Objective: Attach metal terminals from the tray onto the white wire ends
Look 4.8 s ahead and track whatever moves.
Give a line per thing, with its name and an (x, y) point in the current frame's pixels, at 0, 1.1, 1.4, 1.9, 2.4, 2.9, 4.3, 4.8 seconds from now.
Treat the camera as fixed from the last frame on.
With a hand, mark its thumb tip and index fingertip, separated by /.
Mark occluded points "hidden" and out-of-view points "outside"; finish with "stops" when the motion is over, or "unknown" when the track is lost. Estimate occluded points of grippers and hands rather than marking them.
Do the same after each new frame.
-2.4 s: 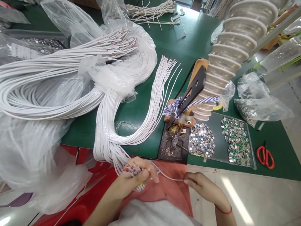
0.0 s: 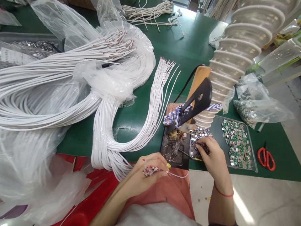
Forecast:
bundle of white wires with red tips: (150, 171) (150, 167) (150, 168) (151, 167) (151, 166) (151, 167) (154, 166) (153, 165)
single white wire: (179, 176) (170, 172) (170, 173) (169, 173) (170, 174) (170, 174) (173, 173) (174, 174)
left hand: (169, 170)/(170, 176) (165, 163)/(166, 170) (164, 164)/(165, 171) (165, 164)/(167, 172) (166, 164)/(168, 171) (164, 164)/(166, 172) (166, 159)/(169, 167) (165, 160)/(166, 168)
right hand: (199, 144)/(197, 146) (172, 166)/(170, 170) (172, 166)/(170, 169) (173, 168)/(166, 167) (175, 168)/(170, 170) (175, 170)/(171, 167) (176, 162)/(175, 167) (181, 163)/(179, 166)

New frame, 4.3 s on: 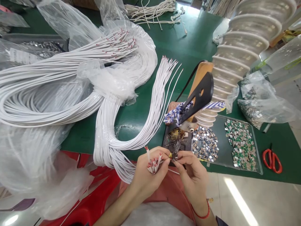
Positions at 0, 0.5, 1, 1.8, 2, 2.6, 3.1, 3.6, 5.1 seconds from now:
bundle of white wires with red tips: (154, 164) (153, 164) (155, 165) (153, 164) (153, 164) (156, 171) (155, 163) (156, 161) (155, 164)
left hand: (167, 158)/(170, 166) (166, 159)/(167, 167) (166, 158)/(168, 166) (165, 158)/(167, 165) (165, 158)/(167, 166) (168, 167)/(171, 173) (165, 161)/(165, 168) (166, 157)/(166, 164) (166, 158)/(167, 166)

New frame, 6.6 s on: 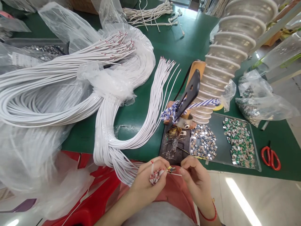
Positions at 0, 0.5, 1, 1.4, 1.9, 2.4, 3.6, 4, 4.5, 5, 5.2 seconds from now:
bundle of white wires with red tips: (156, 176) (153, 177) (164, 193) (163, 201) (160, 179) (161, 188) (149, 175) (147, 173) (149, 162) stops
single white wire: hidden hidden hidden hidden hidden hidden (165, 174) (172, 171) (181, 168) (167, 168) (165, 169)
small metal terminal: (173, 169) (181, 177) hidden hidden hidden hidden hidden hidden hidden hidden hidden
left hand: (164, 170)/(166, 180) (168, 172)/(172, 181) (185, 204)/(177, 206) (177, 212)/(173, 196) (174, 200)/(173, 175) (170, 211)/(171, 186) (167, 173)/(166, 180) (166, 167)/(168, 171) (166, 163)/(169, 166) (169, 162)/(169, 167) (167, 159)/(166, 165)
right hand: (179, 167)/(180, 173) (181, 175)/(177, 178) (167, 195)/(167, 194) (169, 219)/(171, 206) unknown

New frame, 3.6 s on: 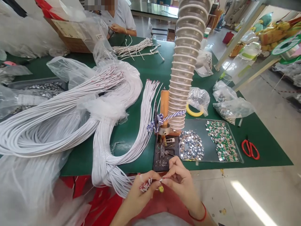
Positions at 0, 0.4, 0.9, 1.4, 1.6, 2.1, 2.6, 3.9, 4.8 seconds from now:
bundle of white wires with red tips: (145, 185) (144, 183) (145, 173) (145, 171) (144, 171) (146, 173) stops
single white wire: (160, 181) (165, 176) (174, 172) (161, 175) (159, 176) (163, 176) (162, 176) (164, 175) (166, 177)
small metal terminal: hidden hidden hidden (165, 171) (162, 169) (165, 168) (164, 168) (163, 163) (164, 163)
left hand: (161, 179)/(162, 188) (160, 174)/(163, 178) (160, 170)/(163, 173) (162, 168)/(163, 174) (160, 167)/(161, 172) (161, 168)/(161, 175) (159, 168)/(160, 174) (157, 164)/(160, 170) (157, 165)/(160, 170)
right hand: (162, 180)/(164, 182) (174, 170)/(173, 178) (196, 144)/(196, 147) (166, 171)/(166, 174) (165, 170)/(163, 172) (166, 169)/(163, 169) (165, 168)/(163, 169) (167, 163)/(168, 168) (172, 163)/(172, 169)

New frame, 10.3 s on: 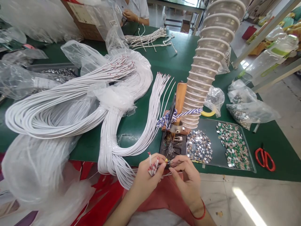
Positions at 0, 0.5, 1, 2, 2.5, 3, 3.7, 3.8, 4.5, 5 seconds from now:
bundle of white wires with red tips: (153, 168) (156, 189) (150, 190) (154, 182) (149, 176) (150, 168) stops
single white wire: (167, 175) (174, 175) (170, 185) (167, 185) (166, 184) (169, 182) stops
small metal terminal: (170, 163) (175, 189) (178, 184) hidden hidden (178, 185) (178, 183) (177, 182) (178, 184) (179, 185)
small metal terminal: hidden hidden hidden hidden hidden hidden (193, 153) (184, 161) (169, 165) (169, 166)
left hand: (165, 163)/(166, 171) (171, 183)/(173, 195) (166, 182)/(173, 186) (168, 185)/(167, 191) (170, 176)/(168, 177) (168, 169)/(170, 172) (168, 169)/(169, 176) (168, 169)/(169, 176) (164, 165)/(164, 173) (163, 165)/(164, 173)
right hand: (172, 167)/(173, 174) (179, 186)/(180, 184) (181, 180)/(176, 183) (171, 186)/(172, 192) (170, 173)/(169, 182) (201, 146)/(201, 149) (193, 153)/(194, 156) (184, 159)/(184, 163) (171, 165)/(168, 169) (170, 166)/(168, 170)

